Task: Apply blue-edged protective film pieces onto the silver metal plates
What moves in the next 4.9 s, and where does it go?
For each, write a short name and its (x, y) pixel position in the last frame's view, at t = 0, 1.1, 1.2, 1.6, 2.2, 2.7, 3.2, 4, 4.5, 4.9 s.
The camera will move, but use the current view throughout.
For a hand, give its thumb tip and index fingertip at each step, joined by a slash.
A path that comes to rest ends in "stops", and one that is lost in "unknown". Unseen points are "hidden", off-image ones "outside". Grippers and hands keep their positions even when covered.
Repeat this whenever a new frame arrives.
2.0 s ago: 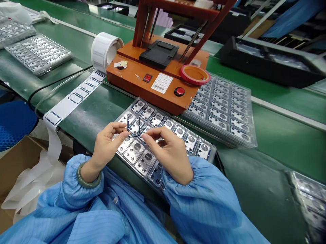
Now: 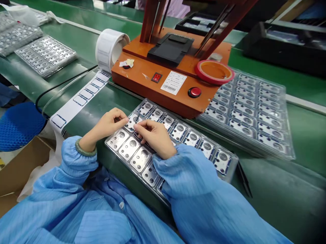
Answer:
blue-edged film piece: (133, 120) (133, 122) (133, 122) (133, 123) (133, 122) (133, 123) (132, 122) (134, 121) (139, 125) (136, 127)
left hand: (128, 120)/(126, 123) (128, 122)/(128, 123) (128, 122)/(128, 123) (128, 123)/(128, 123) (128, 124)/(128, 124) (127, 124)/(126, 124) (126, 125)/(127, 121) (122, 129)/(124, 124) (116, 130)/(125, 119) (125, 132)/(129, 128)
right hand: (133, 126)/(135, 130) (134, 127)/(133, 132) (133, 126)/(133, 132) (133, 126)/(133, 132) (133, 128)/(131, 131) (133, 128)/(132, 131) (131, 129)/(131, 131) (137, 133)/(138, 131) (141, 137)/(143, 136) (139, 140)/(139, 139)

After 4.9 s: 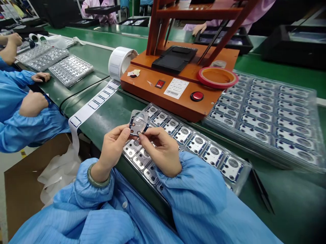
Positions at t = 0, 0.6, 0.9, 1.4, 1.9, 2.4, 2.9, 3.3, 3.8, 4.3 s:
blue-edged film piece: (139, 125) (135, 129) (134, 129) (130, 132) (128, 135) (128, 137) (125, 140) (127, 139) (126, 142) (130, 143)
silver metal plate: (139, 123) (135, 127) (134, 127) (130, 131) (128, 135) (128, 136) (125, 140) (127, 139) (126, 141) (130, 142)
left hand: (129, 128)/(133, 126) (125, 129)/(129, 127) (126, 129)/(129, 129) (123, 128)/(128, 129) (121, 129)/(123, 127) (121, 131)/(123, 126) (116, 130)/(120, 131) (120, 128)/(122, 130) (117, 129)/(120, 133) (121, 130)/(123, 134)
right hand: (140, 136)/(140, 135) (137, 141)/(138, 140) (137, 140)/(137, 140) (136, 142)/(135, 143) (134, 145)/(133, 147) (134, 145)/(132, 147) (131, 149)/(130, 151) (135, 147)/(130, 145) (142, 138)/(139, 137) (132, 147)/(138, 156)

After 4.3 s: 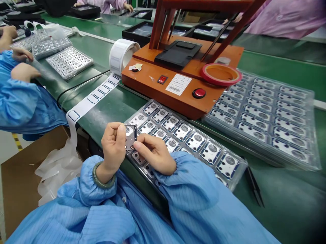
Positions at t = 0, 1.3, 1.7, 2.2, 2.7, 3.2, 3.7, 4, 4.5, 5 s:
blue-edged film piece: (130, 138) (140, 149) (139, 151) (131, 143) (129, 145) (130, 142) (126, 137) stops
silver metal plate: (130, 138) (140, 147) (139, 149) (131, 142) (129, 144) (130, 141) (127, 136) stops
left hand: (121, 125)/(124, 129) (135, 131)/(136, 139) (133, 133)/(135, 139) (129, 130)/(131, 131) (126, 132)/(129, 137) (119, 128)/(128, 130) (117, 124)/(120, 130) (113, 127)/(121, 130) (116, 129)/(120, 133) (114, 130)/(117, 133)
right hand: (133, 142)/(138, 151) (141, 132)/(142, 146) (141, 135)/(140, 148) (132, 141)/(140, 153) (130, 143)/(136, 153) (131, 139)/(139, 152) (131, 143)/(134, 149) stops

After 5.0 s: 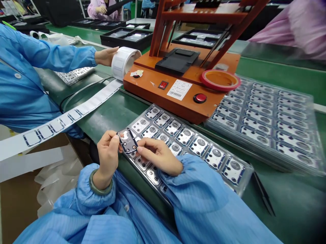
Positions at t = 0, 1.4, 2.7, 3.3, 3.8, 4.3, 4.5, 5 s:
blue-edged film piece: (128, 142) (142, 124) stops
silver metal plate: (128, 142) (142, 124) stops
left hand: (117, 135)/(120, 138) (133, 120)/(135, 120) (117, 92)/(113, 86) (122, 90)/(118, 87) (123, 89)/(119, 90) (125, 88)/(123, 87) stops
right hand: (135, 148)/(136, 152) (145, 133)/(142, 136) (136, 145)/(132, 133) (133, 152)/(133, 142) (126, 127)/(126, 125) (122, 68)/(120, 54) (118, 65)/(120, 55) (119, 63)/(122, 53)

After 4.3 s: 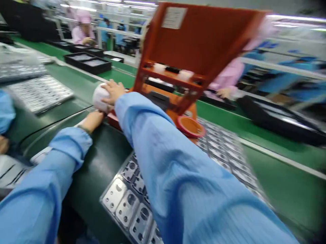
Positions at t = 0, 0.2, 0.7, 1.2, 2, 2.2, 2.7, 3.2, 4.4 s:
blue-edged film piece: hidden hidden hidden hidden hidden (41, 179) (38, 173) (42, 174) (104, 233)
left hand: (104, 118)/(102, 117) (105, 119)/(102, 116) (106, 119)/(104, 116) (101, 112)/(101, 115) outside outside (27, 180)/(22, 176) (35, 165)/(38, 163) outside/(130, 194)
right hand: (101, 102)/(99, 87) (97, 97)/(99, 86) (98, 94)/(101, 84) (98, 95)/(103, 86) (104, 80)/(115, 68) (102, 83)/(107, 70) (97, 148)/(78, 134) (131, 195)/(119, 179) (126, 243)/(121, 243)

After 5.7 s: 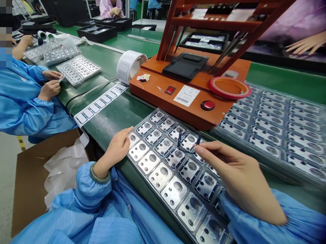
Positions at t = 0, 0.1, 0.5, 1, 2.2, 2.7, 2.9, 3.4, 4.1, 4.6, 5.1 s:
blue-edged film piece: (188, 143) (185, 145) (154, 126) (140, 135) (108, 155) (109, 157) (110, 155) (109, 155) stops
clear plastic tray of metal plates: (183, 173) (183, 173) (160, 160) (155, 156) stops
left hand: (131, 139)/(134, 128) (129, 141)/(134, 130) (110, 149)/(114, 143) (121, 145)/(123, 141) (99, 156)/(99, 159) (100, 162)/(105, 160) (100, 158)/(103, 157) (100, 157)/(100, 158) (101, 157)/(101, 157) stops
right hand: (194, 148)/(193, 148) (189, 148)/(189, 148) (157, 126)/(158, 128) (147, 132)/(148, 142) (107, 157)/(106, 161) (109, 157)/(108, 160) (110, 155)/(109, 159) (107, 157)/(105, 162) stops

